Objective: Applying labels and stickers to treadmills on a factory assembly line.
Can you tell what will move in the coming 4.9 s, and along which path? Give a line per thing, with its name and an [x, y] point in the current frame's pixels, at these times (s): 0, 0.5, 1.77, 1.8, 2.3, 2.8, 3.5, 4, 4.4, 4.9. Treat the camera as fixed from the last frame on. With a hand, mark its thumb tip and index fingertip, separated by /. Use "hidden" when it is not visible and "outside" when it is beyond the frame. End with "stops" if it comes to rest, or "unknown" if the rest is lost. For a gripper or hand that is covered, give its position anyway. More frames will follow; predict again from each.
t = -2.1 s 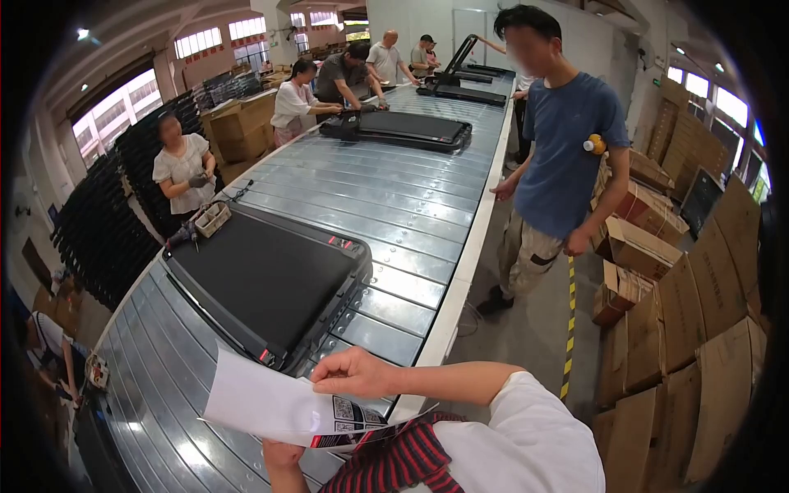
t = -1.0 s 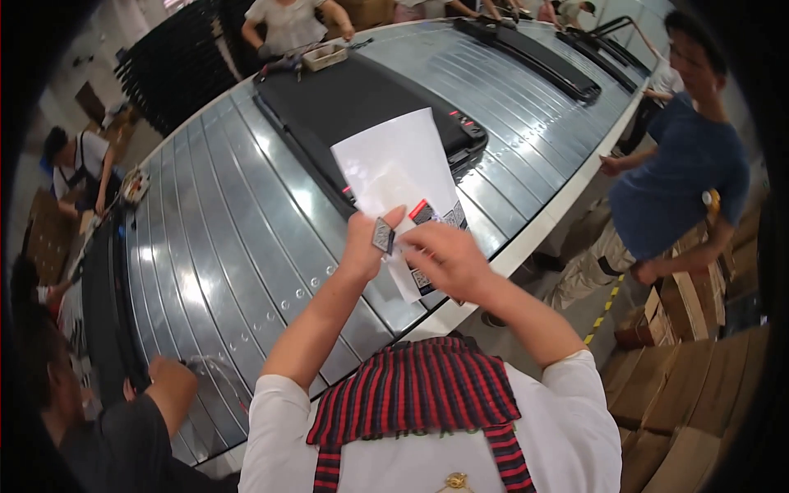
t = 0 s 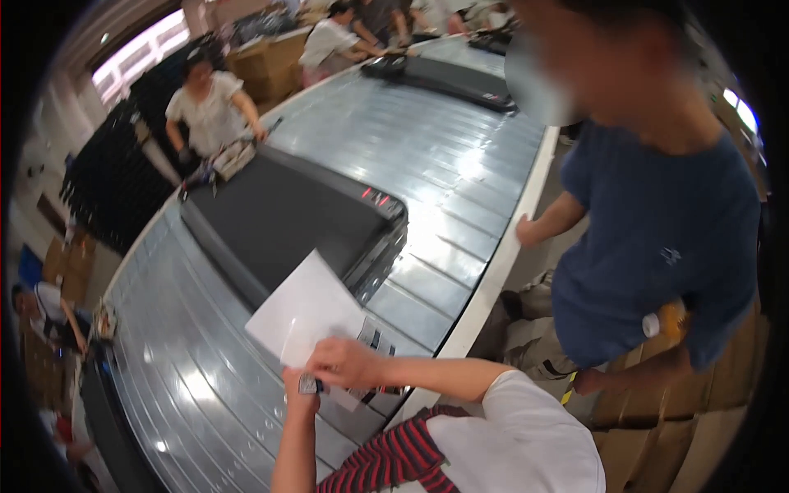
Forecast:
white sticker backing sheets: [320, 327] [302, 404] [295, 363] [295, 363] [295, 360] [296, 359] [282, 424] [241, 460] [236, 491] [218, 492]
QR code sticker: [309, 385] [300, 304] [269, 309] [269, 309] [265, 308] [266, 307] [274, 313] stops
red and black warning sticker: hidden hidden hidden hidden hidden hidden hidden [250, 467] outside outside
left hand: [317, 357]/[313, 345] [282, 411]/[283, 406] [286, 352]/[287, 348] [285, 352]/[287, 348] [286, 348]/[287, 344] [288, 344]/[289, 344] [266, 441]/[256, 429] [228, 475]/[217, 460] outside/[211, 488] outside
right hand: [318, 373]/[316, 371] [326, 294]/[331, 296] [288, 302]/[292, 303] [288, 302]/[292, 303] [288, 302]/[292, 303] [292, 299]/[291, 289] [287, 343]/[283, 327] [283, 470]/[275, 457] outside outside

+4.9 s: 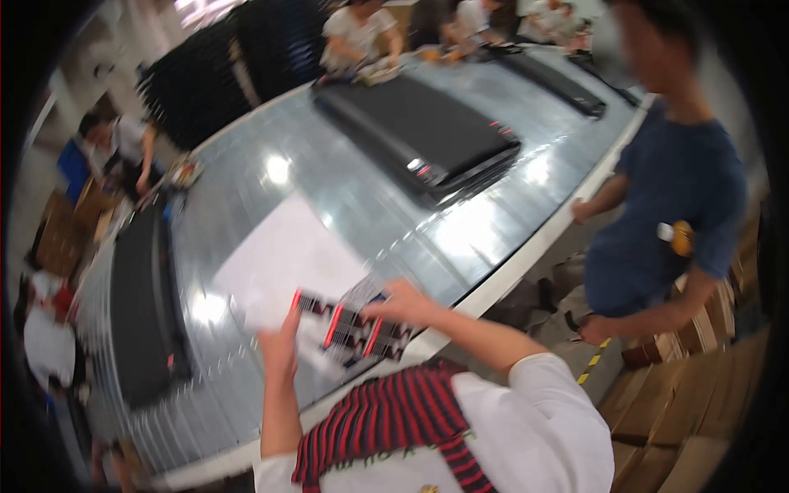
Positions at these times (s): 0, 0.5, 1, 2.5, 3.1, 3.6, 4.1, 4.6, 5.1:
white sticker backing sheets: [311, 283] [309, 281] [304, 285] [256, 328] [268, 315] [240, 299] [303, 286] [333, 280] [325, 301]
QR code sticker: hidden hidden hidden hidden hidden [302, 298] [299, 323] [311, 329] [310, 345]
red and black warning sticker: [316, 306] [310, 301] [303, 324] [302, 337] [314, 327] [264, 309] [312, 294] [329, 297] [301, 325]
left hand: [297, 308]/[280, 293] [304, 313]/[295, 297] [295, 334]/[286, 315] [300, 348]/[290, 339] [309, 342]/[305, 331] [256, 317]/[250, 311] [300, 304]/[294, 297] [319, 310]/[313, 296] [314, 329]/[308, 319]
right hand: [367, 315]/[365, 308] [370, 291]/[363, 293] [370, 273]/[364, 273] [309, 359]/[305, 333] [320, 333]/[317, 329] [313, 285]/[313, 288] [303, 329]/[303, 317] [321, 325]/[323, 322] [316, 338]/[321, 336]

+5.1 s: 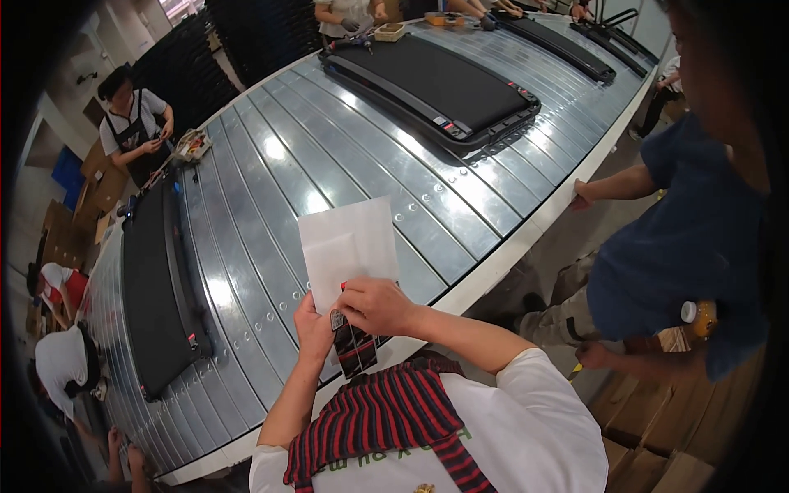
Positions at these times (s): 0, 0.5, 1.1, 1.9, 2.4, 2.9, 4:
white sticker backing sheets: [351, 269] [290, 313] [212, 391] [190, 394] [186, 365] [194, 357] [211, 382]
QR code sticker: [338, 318] [291, 354] [227, 420] [203, 411] [190, 398] hidden hidden
red and black warning sticker: [323, 300] [293, 332] [213, 408] [196, 405] [179, 363] [153, 419] [212, 303]
left hand: [341, 300]/[334, 290] [291, 335]/[288, 330] [217, 407]/[219, 398] [194, 400]/[199, 393] [183, 387]/[188, 384] [191, 368]/[197, 367] [201, 379]/[202, 379]
right hand: [345, 310]/[350, 308] [330, 303]/[326, 294] [226, 394]/[219, 386] [206, 391]/[206, 387] [190, 356]/[192, 357] [174, 411]/[167, 406] [224, 298]/[229, 299]

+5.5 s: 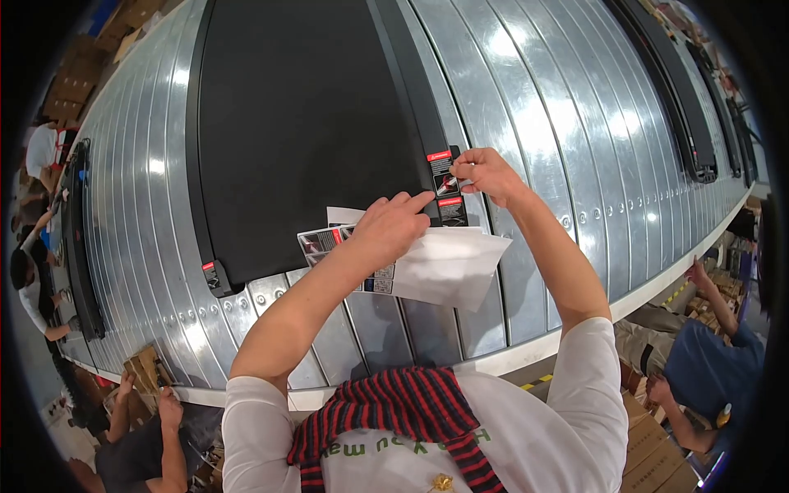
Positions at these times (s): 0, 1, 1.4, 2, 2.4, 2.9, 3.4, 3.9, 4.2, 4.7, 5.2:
white sticker backing sheets: [413, 261] [413, 266] [412, 258] [383, 313] [337, 388] [343, 434] [407, 446] [405, 449] [346, 446] [220, 391] [211, 414]
QR code sticker: hidden hidden hidden [302, 332] [264, 364] [280, 421] [344, 425] [344, 441] [295, 434] [208, 395] [216, 412]
red and black warning sticker: [443, 174] [444, 171] [449, 166] [480, 277] stops
left hand: [416, 236]/[411, 232] [416, 235]/[412, 234] [411, 228]/[415, 228] [321, 329]/[331, 316] [271, 360]/[276, 345] [295, 422]/[297, 409] [363, 432]/[369, 408] [362, 442]/[366, 430] [308, 437]/[308, 423] [211, 393]/[215, 388] [216, 417]/[218, 404]
right hand: [449, 170]/[452, 171] [450, 175]/[458, 177] [456, 161]/[482, 150] [502, 279]/[484, 255] [401, 444]/[389, 418] [381, 465]/[384, 448] [436, 483]/[445, 464] [434, 476]/[443, 457] [386, 476]/[396, 454] [292, 430]/[310, 408] [272, 457]/[271, 453]

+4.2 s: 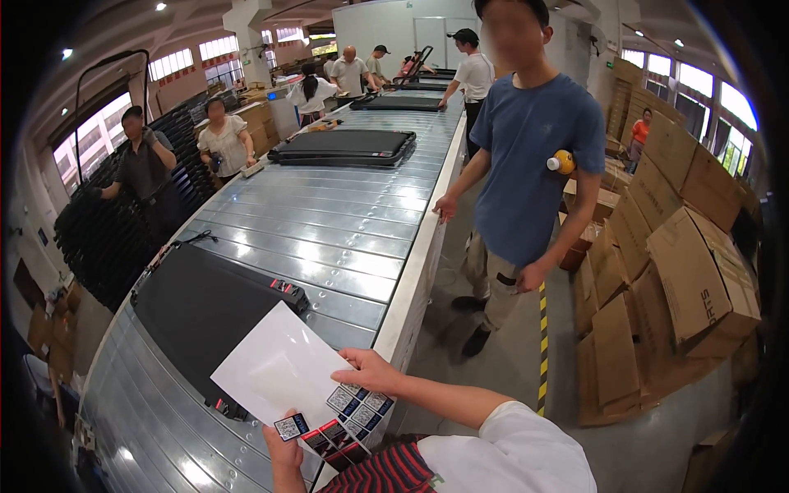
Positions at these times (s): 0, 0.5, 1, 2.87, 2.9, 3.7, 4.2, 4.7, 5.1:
white sticker backing sheets: [298, 380] [229, 412] [225, 419] [263, 407] [264, 407] [261, 413] [287, 482] [262, 415] [262, 410]
QR code sticker: [291, 426] [228, 456] [228, 458] [264, 453] [265, 453] [267, 374] [244, 363] [234, 368] [234, 369]
left hand: [293, 413]/[285, 402] [231, 438]/[233, 435] [235, 440]/[234, 432] [271, 434]/[272, 428] [271, 433]/[272, 427] [254, 435]/[256, 437] [280, 475]/[277, 476] [252, 410]/[254, 409] [251, 407]/[254, 404]
right hand: [335, 377]/[330, 366] [277, 408]/[277, 388] [264, 413]/[256, 397] [276, 445]/[277, 442] [276, 446]/[277, 442] [288, 366]/[288, 365] [254, 358]/[257, 359] [245, 363]/[248, 363] [247, 365]/[250, 365]

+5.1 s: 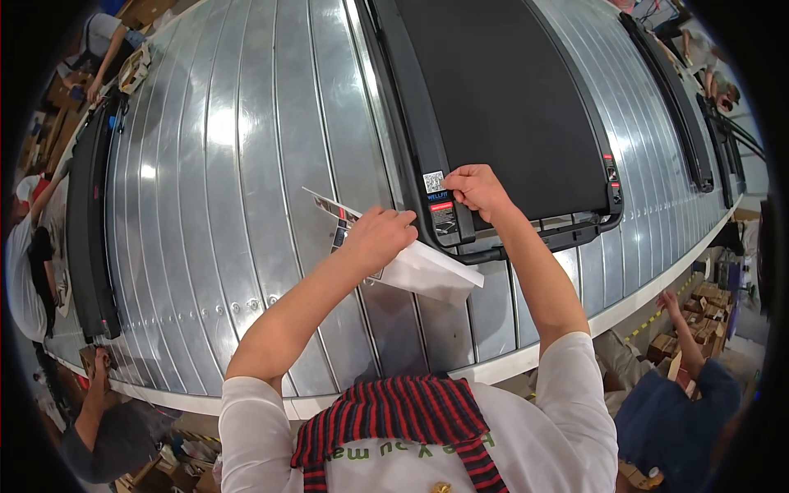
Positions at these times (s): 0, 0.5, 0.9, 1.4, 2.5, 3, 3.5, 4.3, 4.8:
white sticker backing sheets: [404, 261] [406, 261] [409, 258] [409, 261] [353, 345] [260, 342] [227, 367] [245, 409] [234, 395]
QR code sticker: [435, 186] [436, 185] [438, 185] [437, 184] [439, 203] stops
left hand: [395, 242]/[400, 240] [400, 238]/[402, 236] [406, 232]/[408, 230] [410, 234]/[407, 235] [351, 331]/[360, 322] [319, 374]/[329, 366] [298, 390]/[310, 381] [326, 419]/[337, 413] [289, 414]/[299, 406]
right hand: [445, 183]/[448, 186] [447, 183]/[448, 187] [449, 183]/[448, 187] [446, 188]/[452, 184] [315, 322]/[322, 313] [268, 385]/[284, 379] [245, 396]/[256, 388] [263, 420]/[277, 415] [258, 439]/[258, 429]

